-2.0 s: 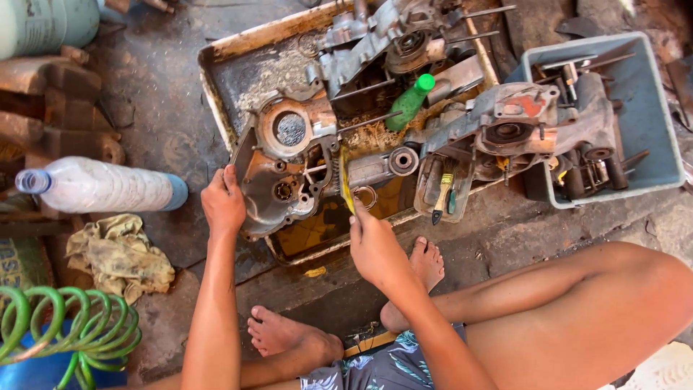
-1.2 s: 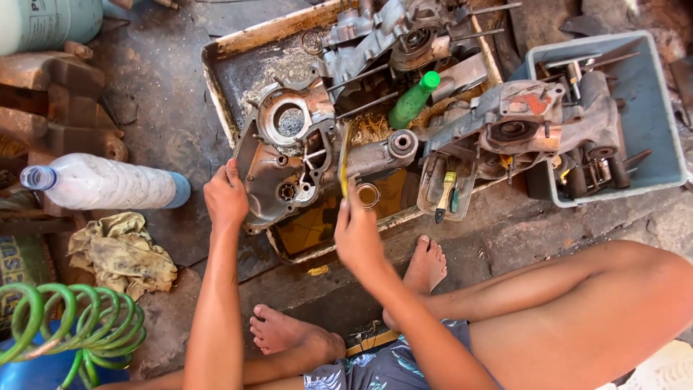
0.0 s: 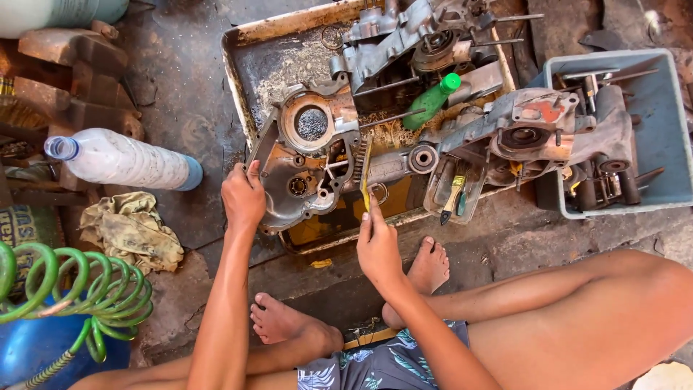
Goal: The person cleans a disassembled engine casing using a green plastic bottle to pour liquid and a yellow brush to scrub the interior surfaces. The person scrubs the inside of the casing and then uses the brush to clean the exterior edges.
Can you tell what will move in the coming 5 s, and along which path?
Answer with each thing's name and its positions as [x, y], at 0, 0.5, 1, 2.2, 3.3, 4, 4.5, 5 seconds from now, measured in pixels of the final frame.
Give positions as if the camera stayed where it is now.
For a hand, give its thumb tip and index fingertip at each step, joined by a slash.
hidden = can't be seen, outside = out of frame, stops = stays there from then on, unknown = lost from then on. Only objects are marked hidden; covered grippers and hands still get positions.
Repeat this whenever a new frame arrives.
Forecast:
grey metal engine casing half with round bore and mounting arm: [315, 164] [313, 173] stops
yellow wire scrub brush: [365, 175] [365, 189] [358, 204] [351, 179] [341, 166] [332, 186] [334, 185] [334, 174]
left hand: [257, 163]/[250, 178] [257, 182]/[254, 197] [252, 179]/[250, 196] [251, 176]/[250, 195] [258, 193]/[257, 214] stops
right hand: [365, 219]/[372, 198] [370, 236]/[373, 212] [359, 251]/[366, 220] [354, 221]/[359, 200] [347, 209]/[350, 187] [339, 234]/[338, 205] [342, 236]/[340, 205] [338, 222]/[339, 191]

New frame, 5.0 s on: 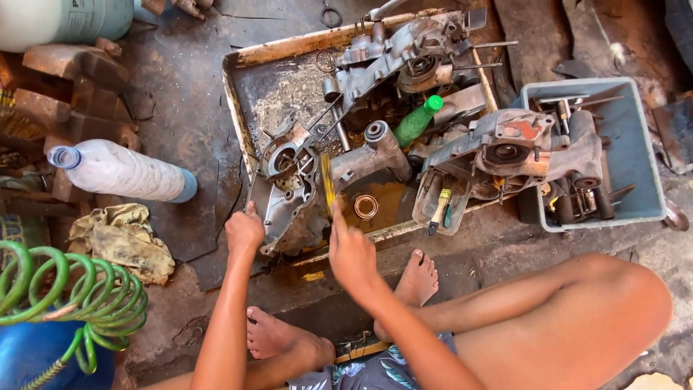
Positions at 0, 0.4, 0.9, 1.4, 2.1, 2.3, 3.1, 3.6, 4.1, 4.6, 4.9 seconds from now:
yellow wire scrub brush: [328, 186] [324, 185] [330, 159] [354, 158] [363, 145] [357, 159] [366, 165] [358, 195] [371, 185] [375, 172] [375, 174]
right hand: [331, 232]/[332, 202] [327, 229]/[326, 204] [338, 199]/[337, 181] [366, 202]/[364, 183] [366, 189]/[367, 166] [363, 205]/[364, 179] [362, 211]/[367, 187] [350, 229]/[358, 200] [361, 220]/[368, 194] [364, 209]/[372, 187] [359, 213]/[368, 190]

